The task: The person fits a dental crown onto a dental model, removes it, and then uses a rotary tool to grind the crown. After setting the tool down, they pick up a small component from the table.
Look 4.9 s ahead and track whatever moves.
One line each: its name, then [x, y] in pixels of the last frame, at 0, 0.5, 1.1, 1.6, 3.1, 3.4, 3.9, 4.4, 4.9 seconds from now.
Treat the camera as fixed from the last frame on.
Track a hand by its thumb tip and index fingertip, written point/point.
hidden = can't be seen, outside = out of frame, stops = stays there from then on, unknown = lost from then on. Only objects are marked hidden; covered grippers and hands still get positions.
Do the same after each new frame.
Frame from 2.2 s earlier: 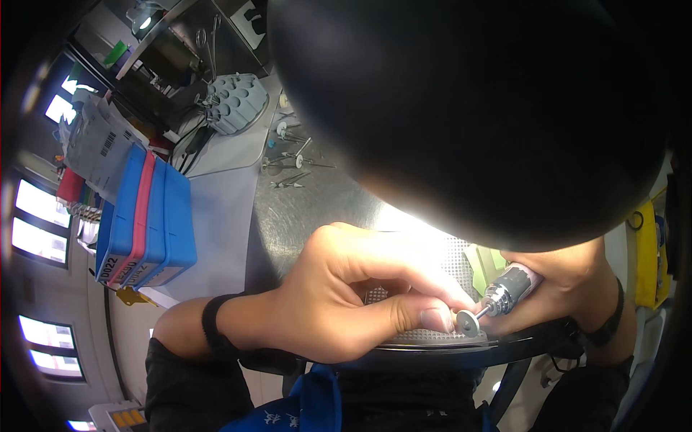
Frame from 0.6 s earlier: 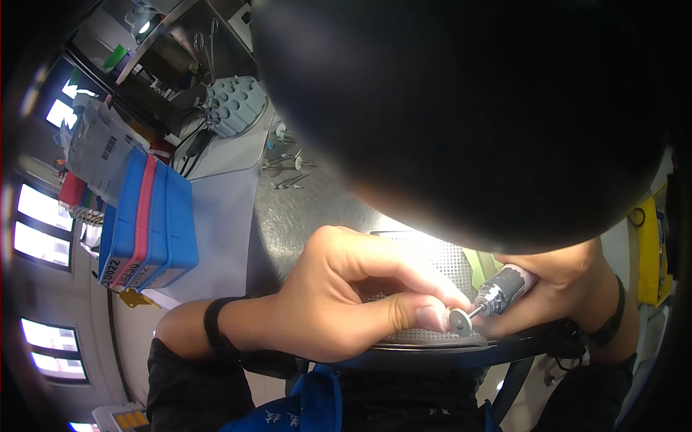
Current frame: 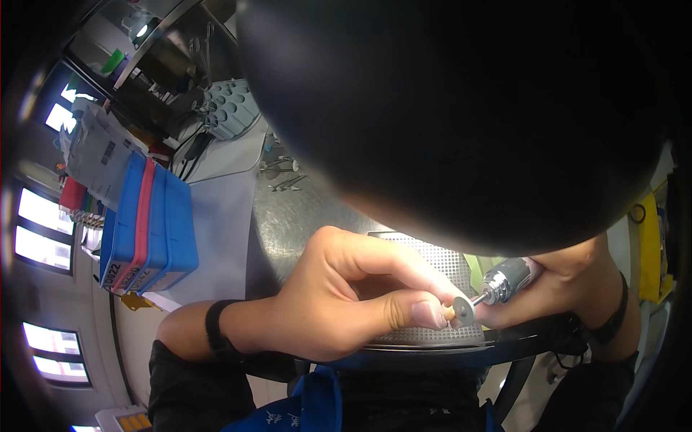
rotary handpiece with grinding disc: [508, 279] [517, 273] [517, 273] [518, 272] [531, 278] [534, 276] [522, 277] [515, 277] [522, 275]
small tooth-colored dental crown: [449, 312] [456, 295] [458, 299] [459, 304] [459, 307] [459, 307] [457, 306] [458, 315] [461, 304]
left hand: [433, 313]/[452, 296] [444, 301]/[463, 289] [447, 302]/[466, 294] [444, 306]/[461, 296] [441, 311]/[463, 291] [437, 311]/[458, 291] [436, 316]/[455, 287] [436, 321]/[448, 293] [435, 308]/[451, 286]
right hand: [456, 295]/[492, 255] [472, 284]/[476, 230] [480, 284]/[474, 227] [480, 288]/[474, 227] [478, 312]/[484, 250] [483, 317]/[487, 258] [475, 302]/[477, 249] [466, 301]/[473, 245] [467, 298]/[478, 241]

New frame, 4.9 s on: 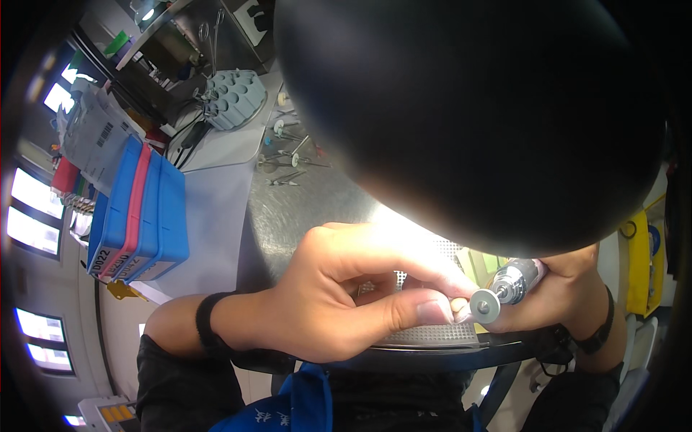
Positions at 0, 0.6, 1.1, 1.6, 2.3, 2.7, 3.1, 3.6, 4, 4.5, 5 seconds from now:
rotary handpiece with grinding disc: [517, 281] [514, 286] [511, 282] [486, 290] [439, 282] [437, 263] [504, 281] [513, 283] [515, 290] [512, 285] [505, 286]
small tooth-colored dental crown: [458, 307] [453, 311] [453, 310] [429, 313] [436, 306] [440, 302] [444, 298] [448, 304] [454, 295] [454, 308] [447, 309]
left hand: [432, 310]/[449, 289] [434, 316]/[453, 299] [433, 310]/[451, 294] [424, 321]/[437, 304] [365, 291]/[338, 281] [334, 259]/[344, 252] [417, 307]/[444, 281] [428, 313]/[449, 284] [430, 305]/[453, 277] [435, 310]/[451, 290] [430, 312]/[446, 292]
right hand: [463, 301]/[477, 247] [468, 315]/[480, 245] [467, 298]/[474, 235] [460, 302]/[499, 255] [432, 309]/[494, 273] [440, 305]/[472, 268] [470, 302]/[488, 256] [470, 298]/[486, 253] [471, 299]/[488, 250] [468, 296]/[501, 231] [460, 302]/[492, 228]

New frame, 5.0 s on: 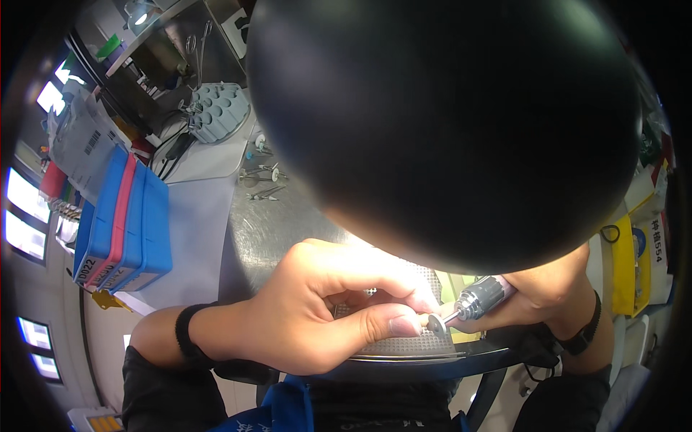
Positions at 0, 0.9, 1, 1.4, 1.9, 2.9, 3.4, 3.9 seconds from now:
small tooth-colored dental crown: [424, 321] [423, 326] [421, 327] [420, 316] [425, 311] [429, 308] [428, 316] [425, 318]
left hand: [406, 324]/[422, 304] [405, 332]/[417, 314] [402, 331]/[414, 316] [401, 319]/[424, 301] [408, 313]/[434, 294] [409, 311]/[430, 296] [411, 315]/[423, 301] [406, 316]/[418, 305]
right hand: [438, 314]/[468, 240] [443, 308]/[471, 247] [443, 308]/[468, 247] [455, 311]/[493, 253] [452, 322]/[483, 256] [444, 305]/[459, 263] [442, 310]/[464, 258] [438, 312]/[457, 257]

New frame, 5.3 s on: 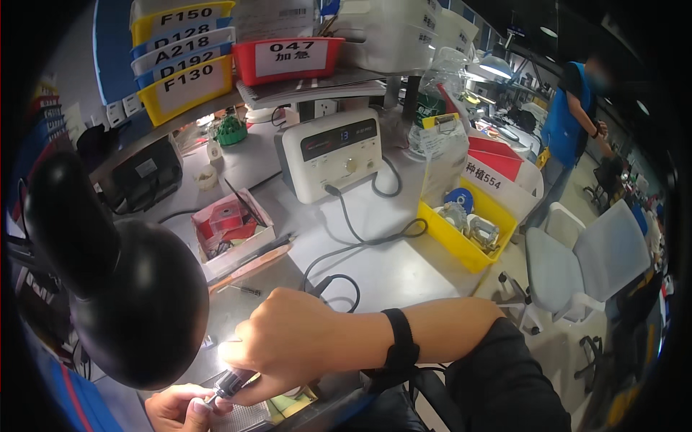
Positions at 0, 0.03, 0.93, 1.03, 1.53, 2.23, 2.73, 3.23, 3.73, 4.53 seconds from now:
rotary handpiece with grinding disc: [231, 381] [232, 381] [268, 369] [267, 369] [264, 369] [263, 374] stops
left hand: [203, 403]/[201, 390] [202, 402]/[201, 389] [228, 409]/[225, 395] [227, 408]/[225, 395] [229, 408]/[227, 393] [232, 409]/[231, 393] [227, 409]/[236, 400] stops
right hand: [240, 393]/[266, 355] [239, 393]/[267, 356] [257, 389]/[242, 361] [255, 388]/[237, 361] [254, 388]/[229, 361] [256, 393]/[231, 366] [259, 401]/[230, 365] [260, 403]/[230, 363] [261, 399]/[230, 362] [261, 407]/[226, 369]

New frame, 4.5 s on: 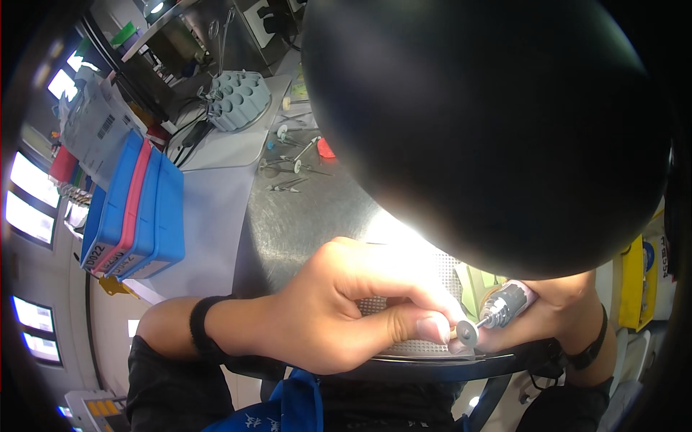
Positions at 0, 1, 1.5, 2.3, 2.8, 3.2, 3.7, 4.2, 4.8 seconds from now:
small tooth-colored dental crown: [453, 333] [452, 325] [451, 321] [463, 315] [456, 322] [449, 324] [448, 327] stops
right hand: [456, 330]/[470, 263] [462, 324]/[468, 259] [460, 316]/[470, 258] [472, 312]/[482, 266] [471, 319]/[477, 264] [465, 316]/[479, 262] [460, 315]/[477, 261] [459, 315]/[476, 260] [454, 319]/[471, 266]

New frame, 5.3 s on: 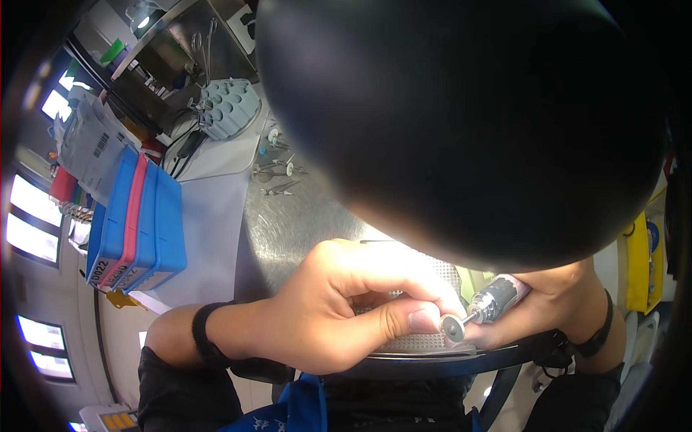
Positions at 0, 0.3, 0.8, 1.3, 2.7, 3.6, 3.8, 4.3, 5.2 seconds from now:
rotary handpiece with grinding disc: [496, 298] [502, 292] [508, 287] [506, 289] [514, 283] [511, 295] [512, 294] [510, 293] [504, 282]
small tooth-colored dental crown: [442, 322] [447, 318] [451, 315] [452, 312] [458, 302] [451, 309] [449, 310] [450, 309] hidden
left hand: [428, 320]/[440, 308] [430, 317]/[443, 308] [435, 317]/[447, 308] [437, 312]/[449, 310] [431, 319]/[445, 293] [434, 323]/[454, 294] [434, 317]/[455, 291] [431, 313]/[448, 295] [412, 288]/[425, 260]
right hand: [462, 315]/[465, 254] [459, 314]/[466, 251] [461, 325]/[469, 245] [465, 314]/[466, 256] [472, 303]/[475, 255] [472, 318]/[466, 265] [473, 318]/[468, 264] [473, 308]/[466, 257] [465, 293]/[474, 254]

